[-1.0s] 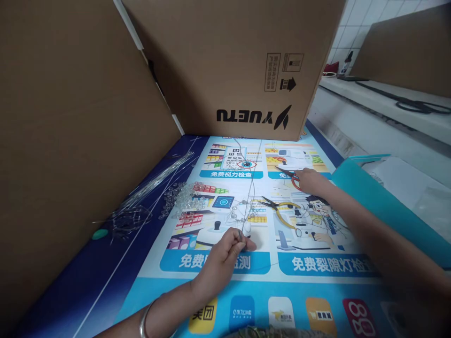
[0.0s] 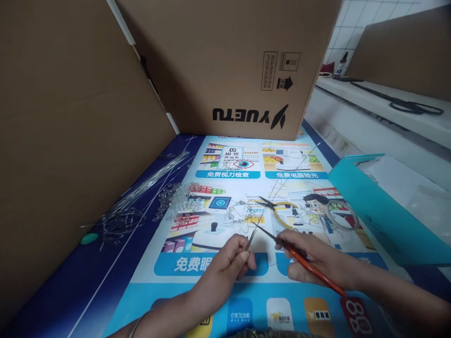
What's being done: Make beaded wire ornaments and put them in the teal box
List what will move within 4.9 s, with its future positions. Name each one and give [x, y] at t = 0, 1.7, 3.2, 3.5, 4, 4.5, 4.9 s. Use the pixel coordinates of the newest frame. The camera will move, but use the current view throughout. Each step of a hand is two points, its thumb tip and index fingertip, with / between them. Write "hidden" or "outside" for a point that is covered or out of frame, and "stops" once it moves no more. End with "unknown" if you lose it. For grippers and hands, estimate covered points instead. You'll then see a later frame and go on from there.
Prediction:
red-handled scissors: [296, 255] [300, 272] [344, 249] [336, 250] [335, 251] [334, 250] [328, 285]
bunch of thin silver wires: [251, 238] [266, 270] [278, 215] [259, 210] [259, 232] [261, 235] [262, 242]
left hand: [249, 249]/[250, 259] [267, 277]/[258, 289] [278, 224]/[274, 227] [259, 222]/[261, 220] [259, 239]/[265, 242] [262, 240]/[266, 251] [264, 250]/[269, 268]
right hand: [289, 271]/[280, 250] [288, 279]/[288, 293] [327, 253]/[318, 249] [324, 258]/[316, 253] [322, 257]/[315, 253] [321, 258]/[312, 254] [315, 302]/[306, 280]

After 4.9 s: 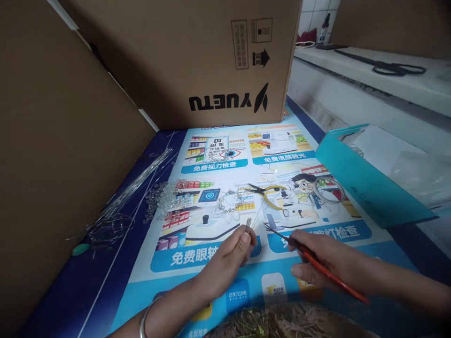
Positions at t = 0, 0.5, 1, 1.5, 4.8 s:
red-handled scissors: [309, 256] [298, 255] [295, 253] [297, 257] hidden
bunch of thin silver wires: [248, 226] [246, 223] [242, 227] [257, 249] [257, 254]
left hand: [250, 234]/[257, 249] [248, 233]/[258, 236] [245, 231]/[255, 235] [261, 258]/[264, 278] [258, 258]/[266, 271]
right hand: [300, 272]/[293, 255] [287, 269]/[284, 254] [283, 269]/[283, 250] [283, 272]/[286, 259] unknown

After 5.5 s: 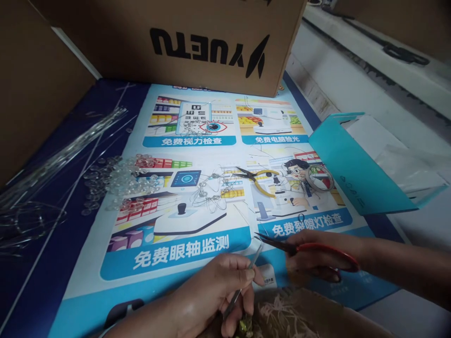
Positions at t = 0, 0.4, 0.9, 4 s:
red-handled scissors: [303, 251] [316, 249] [312, 250] [300, 217]
bunch of thin silver wires: [253, 262] [232, 222] [253, 226] [245, 252]
left hand: [256, 270]/[263, 284] [234, 237]/[237, 244] [239, 227]/[249, 220] [129, 205]/[137, 202]
right hand: [294, 263]/[306, 271] [307, 256]/[331, 280] [301, 258]/[322, 280] [294, 220]/[302, 241]

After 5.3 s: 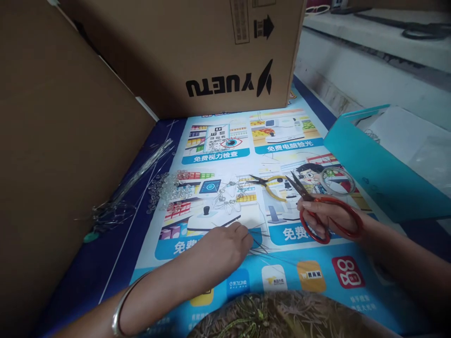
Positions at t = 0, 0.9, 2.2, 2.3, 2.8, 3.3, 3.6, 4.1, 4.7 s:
red-handled scissors: [317, 206] [313, 211] [301, 226] [295, 231] [287, 260] [302, 250] [304, 247] [304, 246] [312, 231]
bunch of long silver wires: hidden [239, 175] [202, 146] [204, 146] [244, 157] [227, 167] [221, 170] [227, 164] [254, 170]
left hand: [238, 245]/[242, 249] [245, 205]/[245, 206] [238, 206]/[237, 209] [239, 206]/[238, 209] [250, 209]/[249, 213] [250, 212]/[251, 213] [249, 215]/[253, 214] [251, 215]/[255, 215] [261, 228]/[260, 234]
right hand: [306, 204]/[316, 224] [304, 213]/[315, 233] [306, 229]/[298, 224] [301, 234]/[294, 227] [297, 265]/[288, 256] [300, 251]/[299, 245] [301, 247]/[299, 240] [299, 246]/[298, 240] [297, 240]/[296, 228]

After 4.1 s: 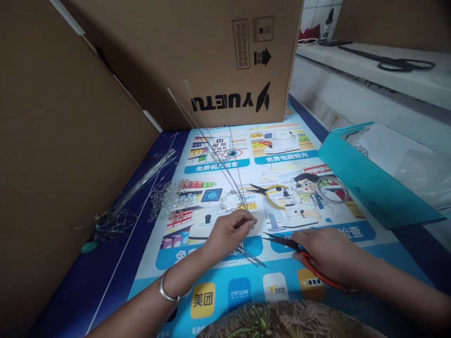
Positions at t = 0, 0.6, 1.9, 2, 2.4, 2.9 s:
red-handled scissors: [303, 253] [310, 237] [306, 255] [306, 255] [310, 255] [304, 240]
bunch of long silver wires: [229, 174] [255, 179] [266, 255] [266, 254] [265, 252] [253, 199]
left hand: [252, 223]/[255, 222] [262, 233]/[261, 240] [261, 290]/[265, 289] [260, 290]/[264, 289] [260, 288]/[263, 286] [232, 231]/[237, 227]
right hand: [299, 252]/[297, 247] [296, 245]/[295, 233] [297, 276]/[292, 260] [297, 276]/[293, 261] [302, 270]/[294, 260] [308, 248]/[296, 227]

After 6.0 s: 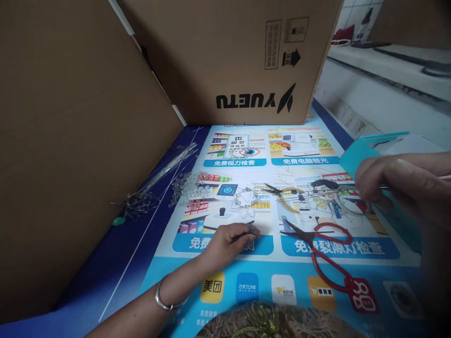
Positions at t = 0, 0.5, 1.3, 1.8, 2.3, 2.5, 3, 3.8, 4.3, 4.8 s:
bunch of thin silver wires: [251, 235] [247, 234] [268, 219] [270, 229] [251, 238] [253, 235] [257, 229] [257, 232] [244, 220] [254, 228]
bunch of long silver wires: hidden [433, 184] hidden hidden [249, 230] [241, 233] [238, 249] [238, 260] [269, 217] hidden
left hand: [253, 234]/[260, 236] [254, 238]/[261, 237] [272, 236]/[275, 242] [285, 279]/[294, 267] [253, 240]/[255, 227] [263, 242]/[264, 233] [261, 237]/[261, 241] [261, 240]/[263, 243] [253, 228]/[254, 232] [258, 235]/[256, 245]

